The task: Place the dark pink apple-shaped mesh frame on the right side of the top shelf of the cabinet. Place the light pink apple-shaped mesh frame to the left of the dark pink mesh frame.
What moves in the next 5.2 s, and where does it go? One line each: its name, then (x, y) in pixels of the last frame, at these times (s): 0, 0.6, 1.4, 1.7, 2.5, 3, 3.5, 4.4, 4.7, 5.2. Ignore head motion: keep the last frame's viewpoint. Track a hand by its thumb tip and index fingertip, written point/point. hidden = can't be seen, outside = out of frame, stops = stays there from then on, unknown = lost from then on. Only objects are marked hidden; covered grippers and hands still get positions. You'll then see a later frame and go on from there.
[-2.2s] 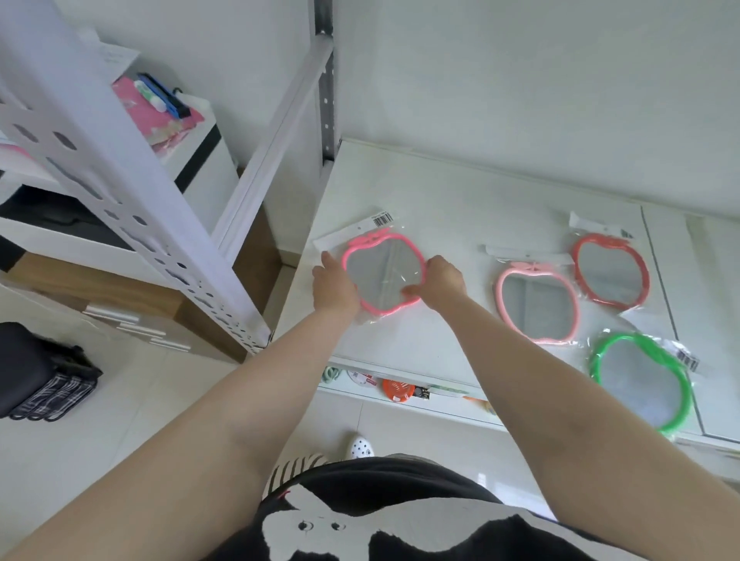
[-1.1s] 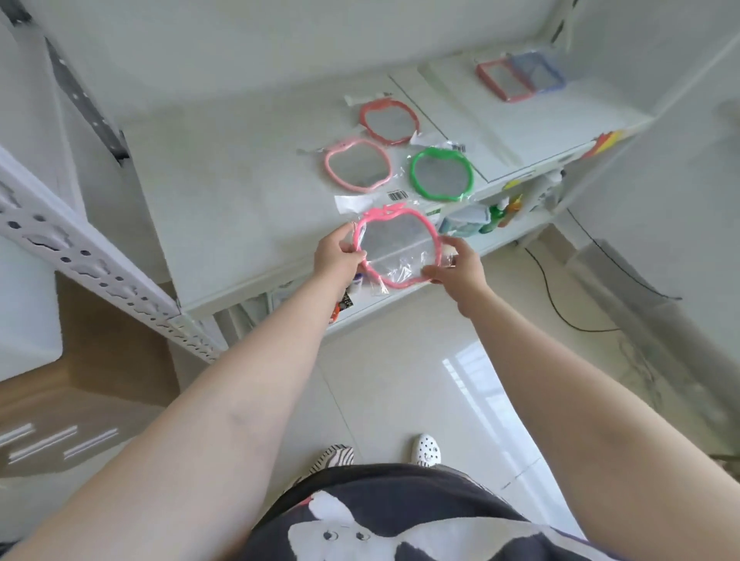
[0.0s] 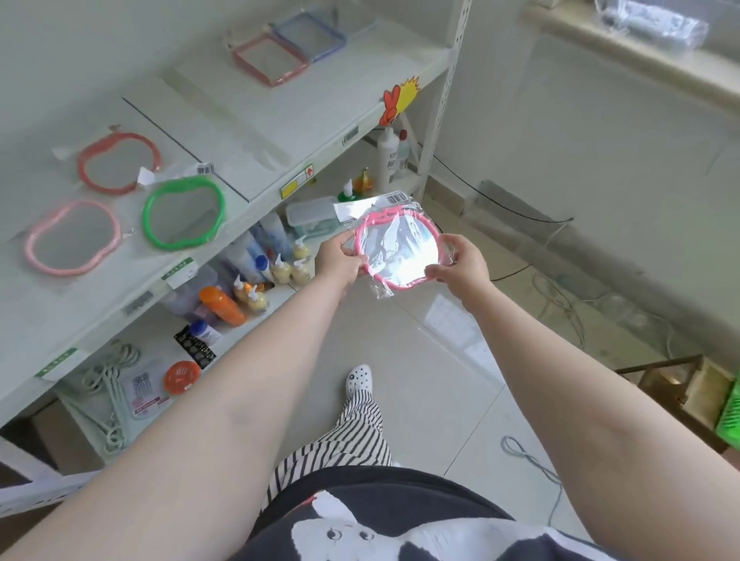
dark pink apple-shaped frame: (399, 248) (441, 159) (449, 80) (425, 61) (396, 57) (396, 57) (398, 53) stops
left hand: (365, 261)/(355, 230) (409, 164)/(405, 139) (429, 86)/(415, 64) (406, 67)/(390, 48) (378, 59)/(361, 55) (382, 63)/(361, 51) (381, 55)/(361, 45) (374, 58)/(360, 43) (338, 95)/(322, 80) (252, 211)/(230, 195)
right hand: (425, 274)/(439, 238) (464, 173)/(476, 148) (477, 85)/(478, 63) (453, 60)/(453, 39) (420, 52)/(420, 36) (421, 53)/(418, 31) (424, 43)/(427, 26) (401, 41)/(388, 31) (370, 72)/(357, 62) (290, 166)/(274, 154)

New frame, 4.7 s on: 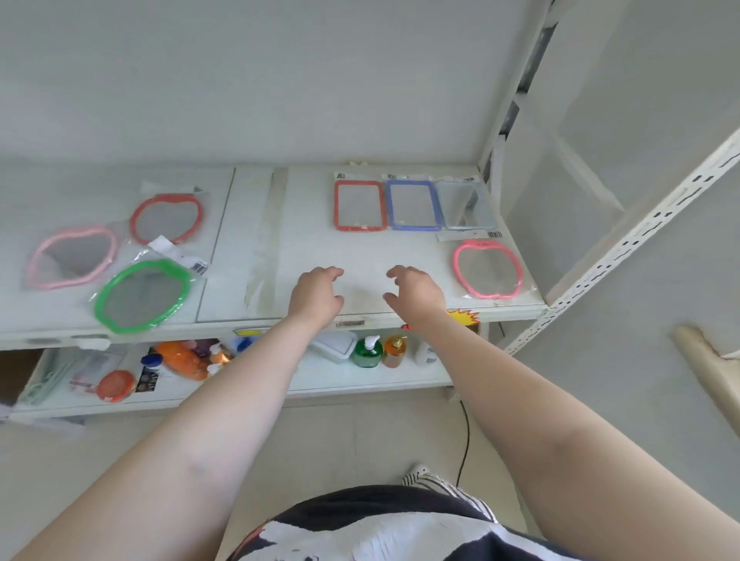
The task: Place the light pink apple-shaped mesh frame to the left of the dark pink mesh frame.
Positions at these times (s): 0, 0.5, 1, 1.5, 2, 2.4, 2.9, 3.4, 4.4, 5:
light pink apple-shaped frame: (72, 257) (72, 257) (72, 257) (72, 257) (72, 257) (73, 258) (70, 258) (31, 245) outside (125, 505)
left hand: (336, 294)/(338, 268) (124, 360)/(131, 327) (29, 317)/(27, 289) outside outside (1, 276)/(17, 260) (3, 266)/(8, 260) outside outside (40, 488)/(90, 425)
right hand: (389, 292)/(390, 272) (208, 338)/(213, 313) (112, 295)/(113, 273) (84, 254)/(88, 235) (42, 257)/(60, 237) (68, 262)/(91, 246) (71, 255)/(92, 246) (24, 246)/(70, 244) outside outside

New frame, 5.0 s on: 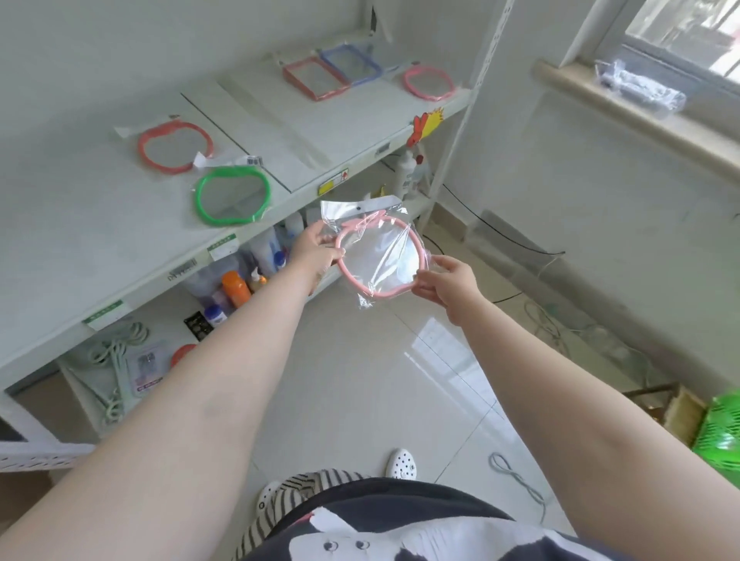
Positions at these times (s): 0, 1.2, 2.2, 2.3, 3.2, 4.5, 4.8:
light pink apple-shaped frame: (380, 256) (458, 166) (413, 108) (405, 105) (392, 103) stops
left hand: (342, 259)/(329, 228) (428, 160)/(428, 138) (393, 109)/(386, 95) (385, 106)/(380, 92) (372, 96)/(350, 86) (413, 101)/(387, 81) (413, 90)/(396, 79)
right hand: (418, 275)/(424, 259) (489, 175)/(496, 171) (446, 105)/(442, 99) (438, 101)/(434, 95) (424, 91)/(427, 95) (426, 86)/(432, 77) (434, 79)/(433, 72)

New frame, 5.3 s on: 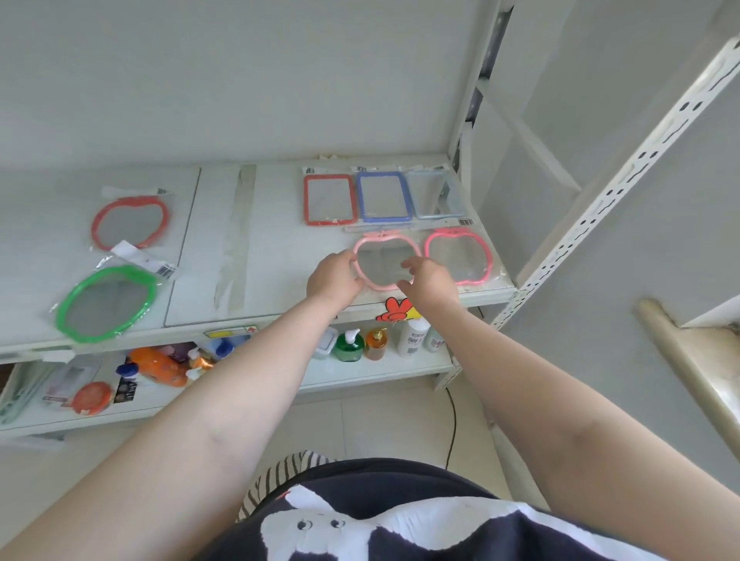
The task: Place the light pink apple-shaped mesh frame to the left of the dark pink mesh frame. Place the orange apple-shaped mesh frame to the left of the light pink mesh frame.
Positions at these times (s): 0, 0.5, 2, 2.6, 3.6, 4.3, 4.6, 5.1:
orange apple-shaped frame: (129, 223) (129, 223) (129, 223) (129, 223) (101, 207) (19, 233) (21, 311) (65, 427)
left hand: (359, 277)/(352, 254) (182, 365)/(182, 337) outside outside/(8, 235) (57, 225)/(52, 212) outside outside outside/(24, 371)
right hand: (403, 281)/(404, 263) (251, 343)/(259, 322) (12, 294)/(31, 278) (71, 261)/(96, 249) (103, 222)/(119, 221) (3, 257)/(24, 249) outside/(6, 344) (20, 503)/(20, 506)

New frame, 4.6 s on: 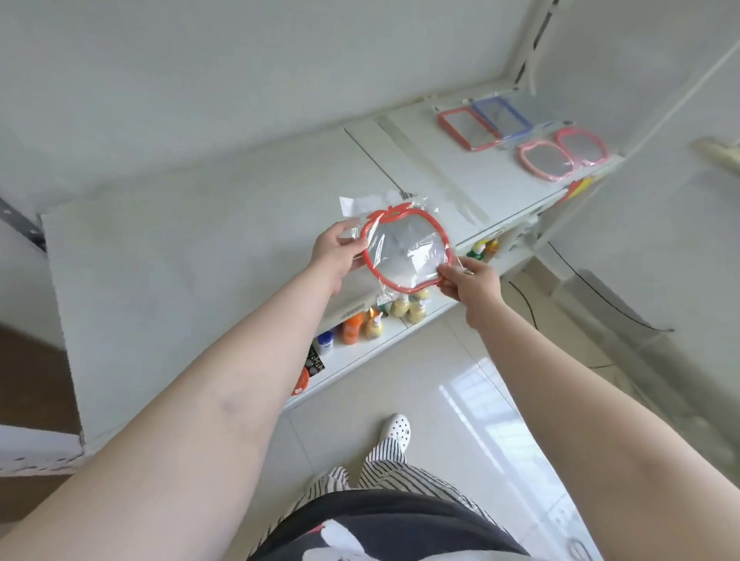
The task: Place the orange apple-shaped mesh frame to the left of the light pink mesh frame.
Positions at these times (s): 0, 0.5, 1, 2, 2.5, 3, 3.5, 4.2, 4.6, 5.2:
orange apple-shaped frame: (405, 249) (517, 308) (617, 341) (602, 218) (551, 186) (515, 177) (518, 178) (509, 179) stops
left hand: (367, 243)/(361, 224) (476, 298)/(469, 276) (573, 329)/(559, 311) (569, 216)/(558, 202) (522, 190)/(511, 180) (486, 178)/(476, 171) (508, 149)/(497, 137) (535, 178)/(512, 154) (534, 178)/(509, 155) (534, 172)/(513, 152)
right hand: (440, 268)/(444, 263) (555, 335)/(561, 335) (655, 366)/(664, 366) (632, 234)/(639, 233) (581, 191)/(589, 193) (546, 182)/(555, 180) (543, 187)/(556, 183) (552, 173)/(555, 164) (549, 176)/(551, 163) (555, 167)/(558, 156)

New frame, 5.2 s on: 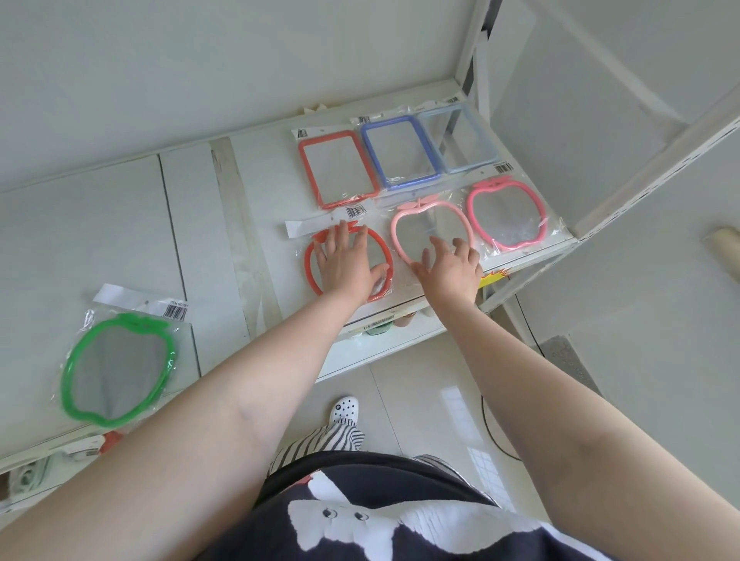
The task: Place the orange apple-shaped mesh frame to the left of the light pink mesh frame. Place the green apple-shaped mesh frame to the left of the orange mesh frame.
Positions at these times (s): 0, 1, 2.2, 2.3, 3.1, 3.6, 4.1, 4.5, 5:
green apple-shaped frame: (119, 369) (119, 369) (119, 369) (119, 363) (59, 441) (118, 531) (247, 537) (272, 498) (258, 363)
left hand: (383, 262)/(361, 225) (189, 475)/(180, 443) (50, 430)/(35, 403) (59, 413)/(44, 386) outside (30, 560)/(53, 483) (170, 558)/(182, 499) (196, 529)/(198, 474) (193, 382)/(192, 344)
right hand: (418, 258)/(436, 237) (252, 433)/(251, 407) (125, 417)/(168, 385) (130, 410)/(171, 385) (32, 509)/(45, 504) outside outside outside/(331, 541) (286, 413)/(310, 387)

